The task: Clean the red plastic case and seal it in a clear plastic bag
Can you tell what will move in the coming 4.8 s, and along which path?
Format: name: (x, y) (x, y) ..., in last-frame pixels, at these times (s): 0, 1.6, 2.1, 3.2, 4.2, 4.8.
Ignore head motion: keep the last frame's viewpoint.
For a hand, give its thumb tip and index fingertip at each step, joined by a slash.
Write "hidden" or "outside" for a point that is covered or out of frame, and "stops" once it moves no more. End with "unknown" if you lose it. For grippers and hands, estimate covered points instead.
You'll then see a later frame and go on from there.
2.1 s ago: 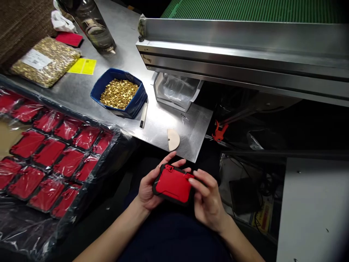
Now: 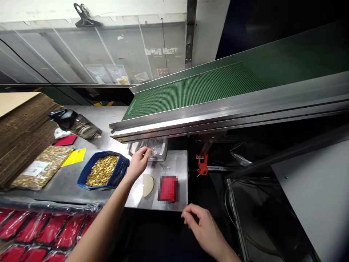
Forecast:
red and black plastic case: (168, 188) (168, 188) (168, 188) (168, 188) (177, 233) (185, 214)
clear plastic bag: (153, 149) (183, 212) (198, 225) (155, 249) (165, 210) (175, 202)
left hand: (152, 149)/(152, 154) (172, 199)/(171, 191) (189, 228)/(186, 219) (146, 244)/(145, 253) (164, 218)/(167, 218) (171, 210)/(173, 209)
right hand: (185, 211)/(183, 220) (202, 218)/(202, 213) (191, 219)/(197, 227) (169, 216)/(171, 214) (185, 248)/(183, 248) (188, 223)/(188, 222)

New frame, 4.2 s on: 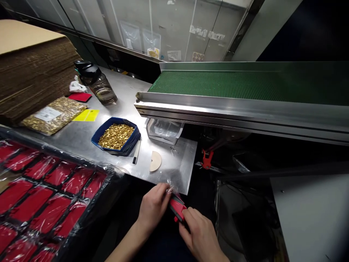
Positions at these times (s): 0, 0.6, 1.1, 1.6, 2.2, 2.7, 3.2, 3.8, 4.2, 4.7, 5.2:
red and black plastic case: (178, 208) (190, 194) (188, 192) (186, 194) (180, 180) (179, 182) (178, 186) (182, 204) (175, 220) (169, 238) (173, 217)
clear plastic bag: (172, 186) (183, 181) (178, 186) (184, 189) (180, 180) (180, 181) (180, 185) (182, 198) (175, 216) (167, 234) (171, 223)
left hand: (170, 192)/(172, 193) (177, 187)/(179, 187) (191, 202)/(194, 209) (177, 190)/(176, 198) (173, 177)/(173, 181) (171, 176)/(170, 181) (167, 182)/(164, 189) (177, 197)/(186, 193) (174, 196)/(181, 190) (176, 194)/(182, 208) (153, 202)/(179, 200)
right hand: (183, 221)/(180, 221) (192, 201)/(190, 202) (192, 199)/(188, 202) (186, 199)/(185, 204) (187, 179)/(191, 179) (195, 179)/(196, 186) (198, 184)/(199, 192) (185, 179)/(183, 181) (184, 196)/(181, 183) (182, 209)/(177, 213) (189, 226)/(186, 231)

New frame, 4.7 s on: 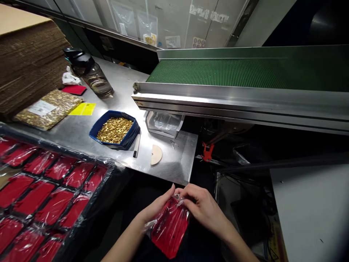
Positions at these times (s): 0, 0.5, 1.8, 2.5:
red and black plastic case: (171, 227) (174, 208) (177, 223) (161, 217)
clear plastic bag: (169, 223) (173, 213) (177, 223) (163, 217)
left hand: (177, 185)/(183, 199) (155, 193)/(180, 191) (177, 215)/(194, 248) (162, 243)/(172, 207)
right hand: (183, 199)/(178, 204) (191, 216)/(187, 220) (189, 198)/(186, 200) (176, 215)/(179, 223)

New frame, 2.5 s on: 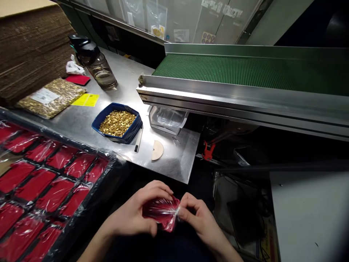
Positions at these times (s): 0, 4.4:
left hand: (162, 237)/(172, 202) (160, 125)/(153, 130)
right hand: (176, 210)/(178, 219) (177, 168)/(173, 170)

